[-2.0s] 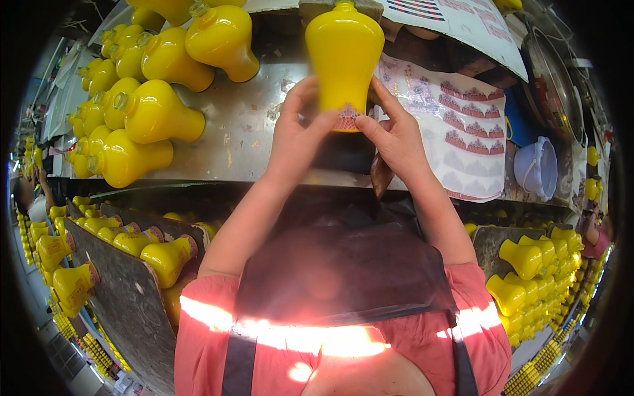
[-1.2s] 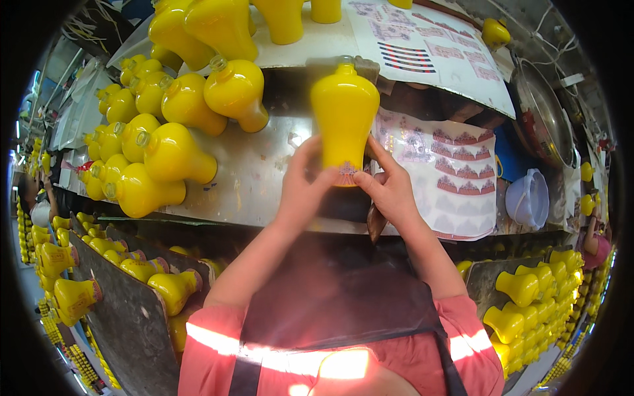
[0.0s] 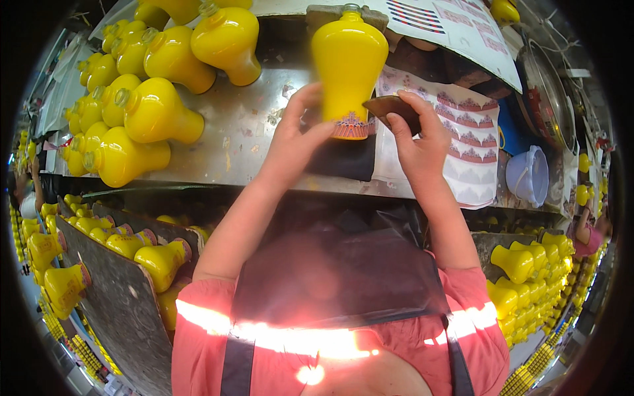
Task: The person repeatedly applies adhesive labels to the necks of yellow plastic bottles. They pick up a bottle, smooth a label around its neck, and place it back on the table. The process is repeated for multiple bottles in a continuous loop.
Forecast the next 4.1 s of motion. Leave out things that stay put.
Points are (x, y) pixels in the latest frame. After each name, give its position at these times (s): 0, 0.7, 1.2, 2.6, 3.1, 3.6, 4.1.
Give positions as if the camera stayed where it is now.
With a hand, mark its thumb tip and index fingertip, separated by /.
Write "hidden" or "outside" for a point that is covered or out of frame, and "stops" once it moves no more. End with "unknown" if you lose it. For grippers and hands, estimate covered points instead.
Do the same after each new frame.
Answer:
flat brown scraper: (393, 112) (365, 119) (377, 203) (359, 168) (363, 167) (368, 179) (385, 164)
left hand: (332, 125)/(321, 85) (331, 159)/(328, 121) (338, 162)/(321, 117) (341, 152)/(319, 108) (348, 138)/(339, 105) (339, 127)/(343, 78) (348, 135)/(328, 72)
right hand: (390, 115)/(400, 93) (371, 122)/(375, 96) (381, 153)/(375, 129) (343, 132)/(383, 78) (346, 126)/(388, 77) (341, 133)/(371, 81) (362, 125)/(373, 95)

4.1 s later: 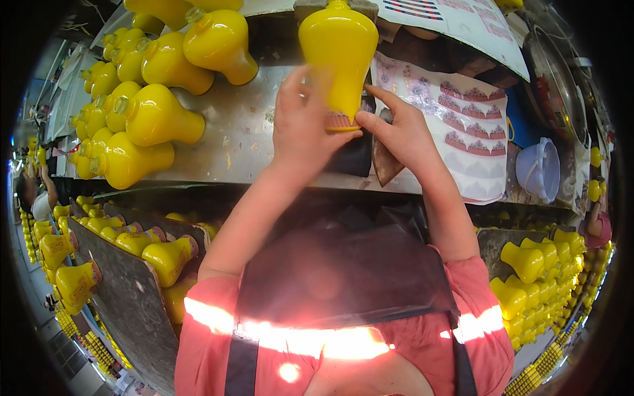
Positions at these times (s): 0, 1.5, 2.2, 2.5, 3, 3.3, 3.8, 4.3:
flat brown scraper: (385, 158) (373, 166) (377, 166) (373, 165) (381, 166) (383, 169) (378, 167) (385, 165)
left hand: (347, 130)/(320, 67) (341, 115)/(309, 70) (322, 114)/(311, 75) (324, 110)/(311, 73) (320, 111)/(312, 76) (332, 133)/(321, 99) (333, 131)/(325, 110) (337, 123)/(327, 111)
right hand: (359, 119)/(372, 88) (348, 112)/(354, 92) (354, 115)/(355, 90) (348, 111)/(353, 91) (352, 111)/(358, 89) (347, 133)/(365, 96) (347, 128)/(366, 91) (354, 116)/(358, 105)

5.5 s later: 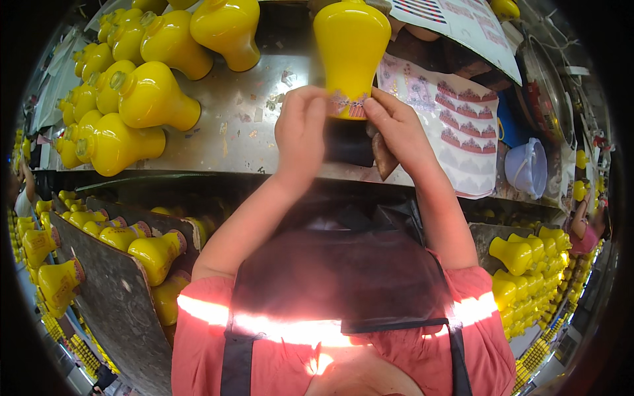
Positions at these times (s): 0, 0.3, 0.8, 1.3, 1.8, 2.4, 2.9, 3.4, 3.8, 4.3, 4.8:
flat brown scraper: (383, 156) (376, 157) (377, 158) (379, 160) (377, 159) (379, 158) (379, 158) (363, 97) (356, 99) (354, 103) (372, 105)
left hand: (324, 104)/(324, 95) (343, 108)/(324, 90) (334, 104)/(321, 85) (340, 105)/(321, 83) (340, 103)/(323, 81) (342, 104)/(327, 80) (341, 105)/(326, 80) (345, 115)/(322, 79) (343, 118)/(321, 81) (344, 118)/(323, 77) (338, 115)/(320, 73)
right hand: (362, 101)/(358, 101) (360, 100)/(357, 98) (363, 100)/(356, 91) (360, 102)/(356, 92) (360, 102)/(357, 91) (361, 101)/(355, 92) (361, 101)/(355, 91) (376, 96)/(376, 73) (370, 98)/(361, 74) (368, 99)/(356, 75) (375, 103)/(381, 79)

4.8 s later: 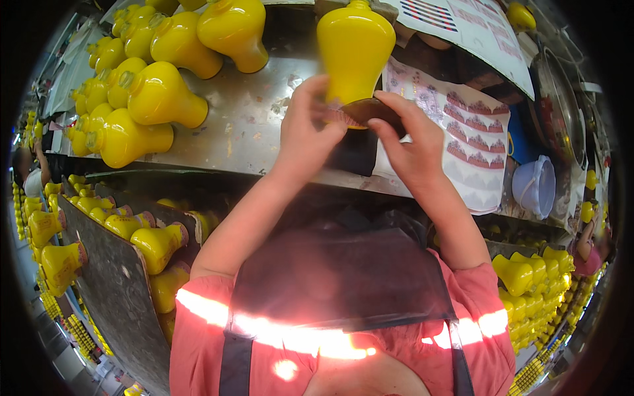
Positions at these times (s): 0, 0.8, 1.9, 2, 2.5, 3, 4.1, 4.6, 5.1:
flat brown scraper: (373, 114) (382, 136) (376, 139) (368, 141) (388, 103) (369, 137) (381, 134) (366, 142) (379, 142)
left hand: (341, 122)/(326, 79) (344, 122)/(341, 68) (345, 123)/(340, 64) (339, 124)/(333, 66) (346, 118)/(325, 66) (339, 121)/(328, 64) (353, 129)/(345, 69) (345, 117)/(349, 68) (341, 124)/(339, 67)
right hand: (377, 112)/(384, 87) (383, 124)/(388, 107) (378, 128)/(385, 111) (375, 128)/(382, 115) (376, 110)/(381, 88) (375, 123)/(384, 106) (383, 117)/(389, 104) (376, 130)/(379, 118) (381, 125)/(386, 117)

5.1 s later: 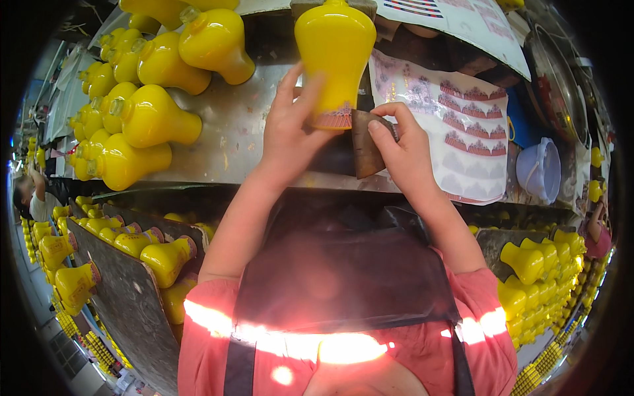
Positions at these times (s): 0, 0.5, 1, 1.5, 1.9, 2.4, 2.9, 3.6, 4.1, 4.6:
flat brown scraper: (371, 142) (346, 119) (344, 104) (356, 102) (340, 145) (334, 156) (313, 131) (359, 115) (365, 117) (373, 87)
left hand: (332, 127)/(322, 70) (342, 123)/(321, 64) (332, 129)/(298, 59) (331, 122)/(295, 59) (340, 121)/(299, 61) (332, 126)/(316, 77) (325, 125)/(316, 78) (343, 128)/(329, 76) (343, 122)/(305, 65) (324, 96)/(302, 62)
right hand: (371, 125)/(376, 116) (358, 112)/(356, 86) (357, 95)/(351, 73) (363, 86)/(358, 62) (360, 132)/(364, 119) (363, 152)/(350, 139) (339, 157)/(315, 135) (370, 112)/(372, 92) (367, 111)/(375, 92) (372, 89)/(383, 74)

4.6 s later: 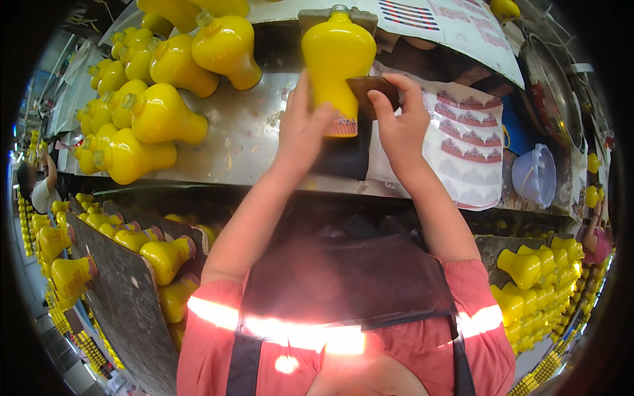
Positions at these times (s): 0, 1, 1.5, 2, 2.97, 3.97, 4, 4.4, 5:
yellow vase-shaped bottle: (338, 69) (341, 72) (341, 75) (339, 75) (325, 83) (342, 78) stops
flat brown scraper: (372, 95) (377, 107) (383, 95) (374, 93) (488, 97) (440, 88) (429, 88) (333, 117) (382, 108)
translucent decal label with red lettering: (493, 39) (493, 39) (493, 39) (493, 39) (491, 49) (382, 12) (374, 10) (346, 59) (343, 60)
left hand: (327, 102)/(307, 70) (336, 73)/(305, 41) (335, 77)/(320, 47) (329, 71)/(320, 44) (318, 94)/(297, 63) (341, 84)/(319, 47) (341, 83)/(319, 47) (345, 51)/(316, 24) (356, 96)/(302, 52)
right hand: (372, 97)/(383, 83) (371, 111)/(374, 90) (386, 95)/(391, 78) (373, 90)/(379, 72) (490, 66)/(490, 60) (410, 22)/(397, 23) (400, 27)/(390, 23) (367, 116)/(351, 94) (355, 61)/(340, 29)

